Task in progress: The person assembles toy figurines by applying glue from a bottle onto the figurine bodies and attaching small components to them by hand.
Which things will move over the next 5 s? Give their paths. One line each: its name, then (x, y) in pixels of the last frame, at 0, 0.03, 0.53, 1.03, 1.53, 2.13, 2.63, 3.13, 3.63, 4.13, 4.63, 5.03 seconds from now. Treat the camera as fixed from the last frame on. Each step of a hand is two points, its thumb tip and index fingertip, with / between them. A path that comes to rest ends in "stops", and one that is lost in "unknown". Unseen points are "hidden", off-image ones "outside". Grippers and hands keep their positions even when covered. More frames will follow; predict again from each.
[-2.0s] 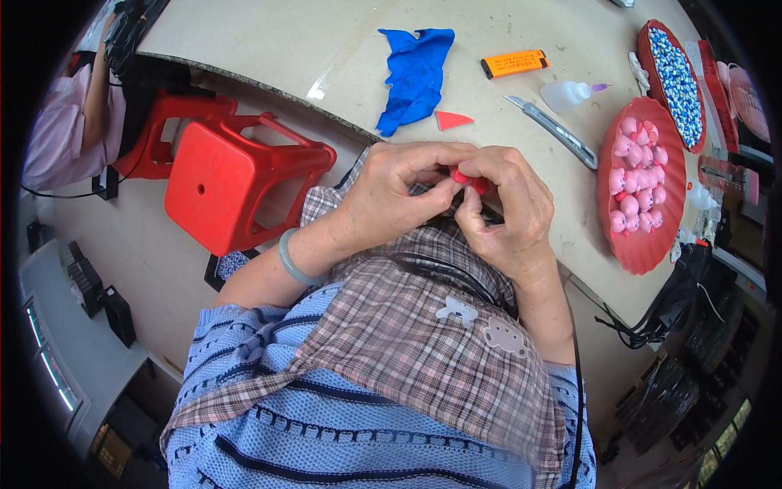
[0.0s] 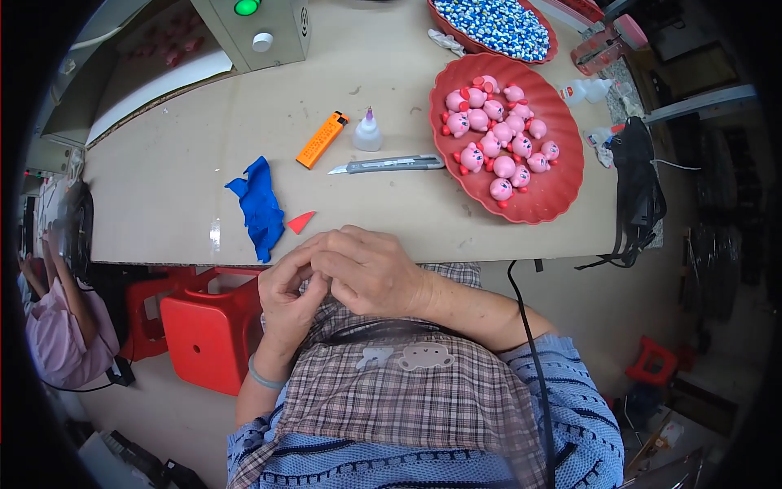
pink figurine with red feet: hidden hidden hidden (335, 258) (334, 259) (335, 258) (335, 258) (319, 268) (321, 265) (320, 266) (319, 268) (336, 257)
right hand: (335, 273)/(324, 267) (334, 274)/(324, 266) (332, 275)/(317, 264) (345, 261)/(320, 246) (343, 260)/(321, 246) (344, 259)/(322, 247) (343, 258)/(322, 248) (334, 265)/(310, 255) (335, 268)/(318, 255) (333, 270)/(315, 257) (333, 268)/(311, 258) (346, 259)/(318, 240)

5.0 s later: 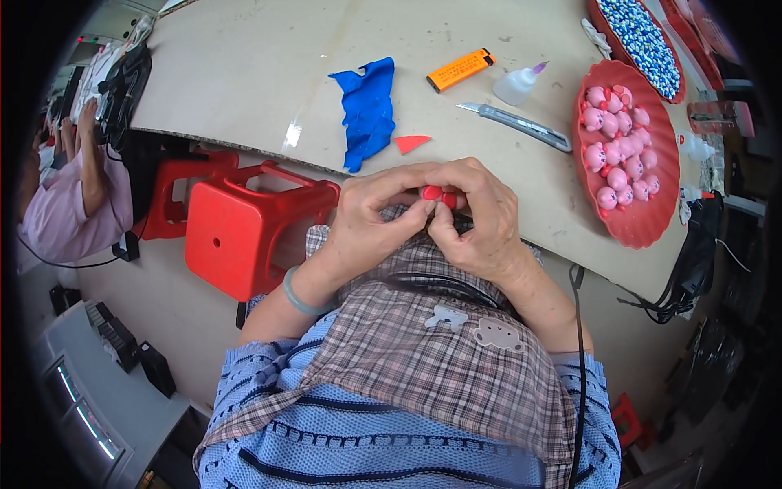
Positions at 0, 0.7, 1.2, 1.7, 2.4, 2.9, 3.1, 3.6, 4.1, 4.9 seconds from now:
pink figurine with red feet: (437, 194) (436, 193) (436, 193) (431, 190) (329, 166) (333, 164) (337, 165) (348, 179) stops
blue cloth: (367, 111) (367, 111) (367, 111) (367, 111) (366, 97) (343, 115) (334, 140) (354, 149) (369, 131) (373, 84)
left hand: (428, 202)/(438, 174) (429, 202)/(438, 176) (429, 201)/(438, 176) (423, 200)/(436, 175) (332, 178)/(329, 143) (336, 177)/(331, 142) (345, 178)/(330, 145) (354, 195)/(348, 173) (351, 188)/(327, 147) (315, 161)/(346, 155)
right hand: (445, 201)/(434, 169) (445, 199)/(430, 169) (443, 199)/(430, 167) (437, 201)/(433, 157) (388, 140)/(384, 124) (382, 134)/(386, 124) (362, 159)/(361, 145) (382, 184)/(381, 170) (391, 158)/(398, 147) (362, 198)/(344, 142)

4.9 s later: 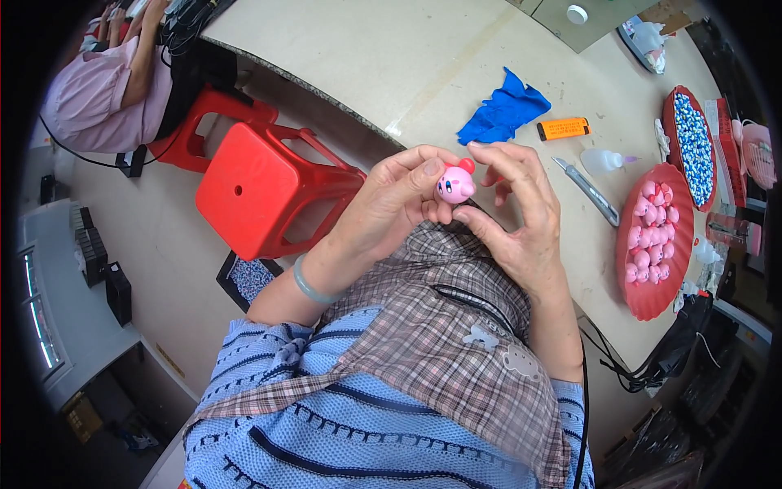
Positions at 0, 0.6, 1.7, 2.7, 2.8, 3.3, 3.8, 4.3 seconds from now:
pink figurine with red feet: (456, 183) (474, 188) (477, 188) (476, 193) (476, 193) (481, 201) (481, 206) (482, 209)
left hand: (433, 156)/(458, 162) (447, 173)/(461, 172) (455, 174)/(481, 167) (483, 207)/(476, 172) (484, 207)/(477, 172) (485, 223)/(494, 169) (488, 233)/(500, 182) (490, 239)/(506, 181)
right hand: (461, 207)/(473, 152) (469, 208)/(474, 162) (472, 209)/(491, 165) (487, 204)/(499, 179) (487, 204)/(499, 179) (488, 218)/(492, 182) (488, 219)/(502, 199) (486, 221)/(501, 201)

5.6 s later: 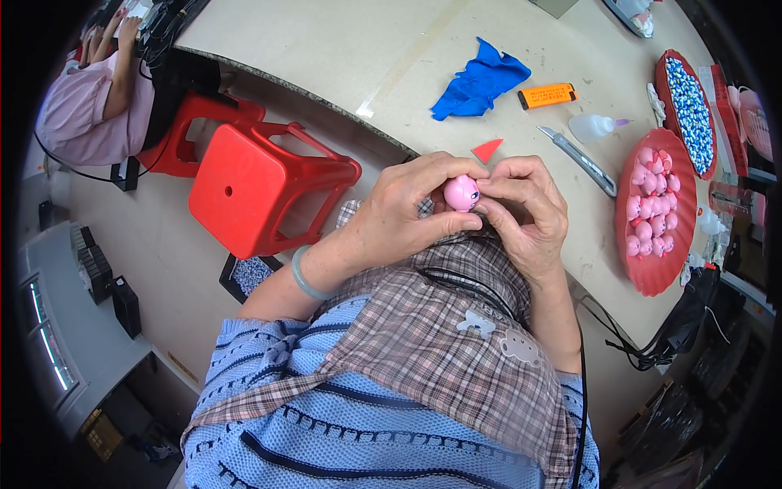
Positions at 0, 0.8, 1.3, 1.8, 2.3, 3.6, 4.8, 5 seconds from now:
pink figurine with red feet: (461, 193) (452, 185) (454, 179) (452, 178) (455, 179) hidden hidden (458, 182)
glue bottle with purple nozzle: (591, 127) (591, 127) (591, 127) (582, 143) (554, 199) (535, 211) (530, 216) (531, 217)
left hand: (478, 228)/(484, 170) (467, 210)/(468, 166) stops
right hand: (473, 203)/(479, 184) (502, 195)/(502, 181) (586, 142)/(633, 116) (582, 150)/(588, 123) (534, 209)/(563, 169) (512, 217)/(551, 180) (505, 222)/(544, 186) (505, 219)/(544, 186)

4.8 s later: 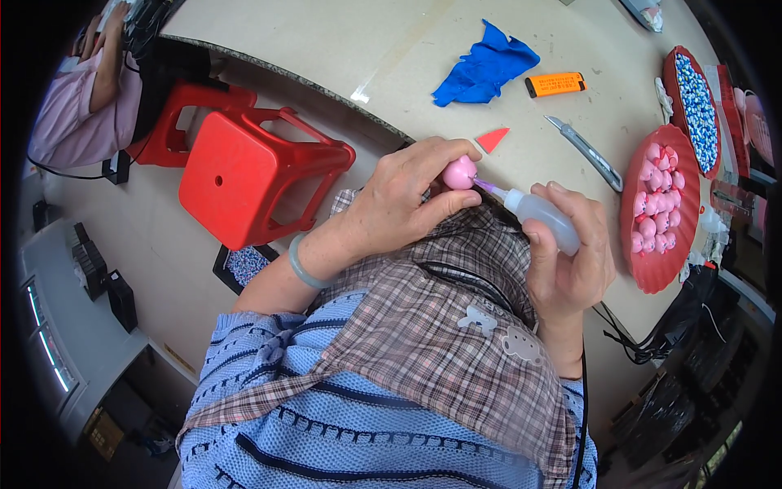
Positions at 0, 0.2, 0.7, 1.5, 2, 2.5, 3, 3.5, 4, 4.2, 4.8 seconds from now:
pink figurine with red feet: hidden (460, 174) (458, 173) (454, 171) (462, 179) (449, 167) (420, 146) (426, 144) (431, 143) (429, 144) (371, 107)
blue cloth: (486, 67) (486, 67) (486, 67) (486, 67) (486, 67) (486, 67) (485, 77) (416, 138) (464, 134) (464, 132) (496, 78)
glue bottle with purple nozzle: (541, 216) (542, 217) (542, 217) (581, 195) (602, 119) stops
right hand: (512, 219)/(556, 182) (512, 216)/(555, 183) (512, 215)/(555, 182) (569, 195)/(593, 166) (593, 121)/(605, 105) (570, 168)/(588, 145) (481, 101)/(485, 85) (433, 150)/(434, 136) (477, 127)/(477, 113) (476, 128)/(479, 113) (453, 174)/(438, 155)

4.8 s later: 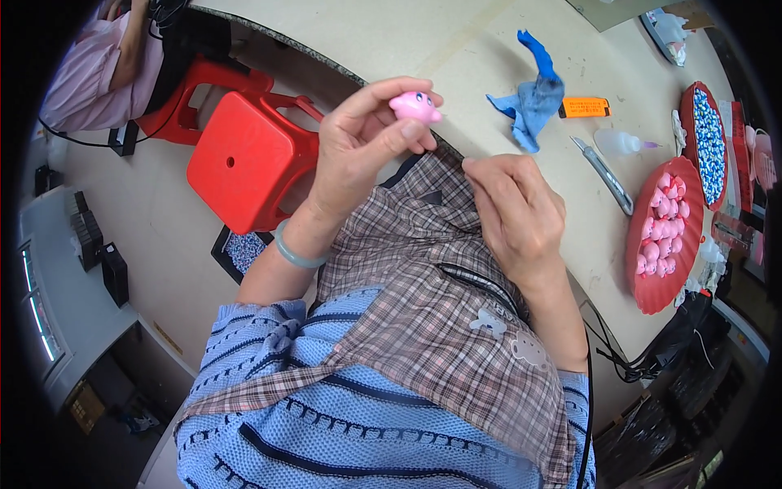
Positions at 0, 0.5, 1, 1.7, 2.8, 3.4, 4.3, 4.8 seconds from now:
pink figurine with red feet: (415, 108) (391, 99) (494, 169) (510, 191) (499, 184) stops
blue cloth: (535, 98) (554, 98) stops
left hand: (418, 125)/(426, 84) (392, 110)/(399, 73) (491, 189)/(509, 146) (506, 202)/(520, 176) (494, 188)/(503, 172) stops
right hand: (483, 183)/(475, 163) (430, 216)/(426, 207) (574, 208)/(581, 173) (510, 206)/(543, 182) (505, 195)/(529, 173) (502, 200)/(518, 177) (503, 195)/(517, 178) (507, 195)/(520, 178)

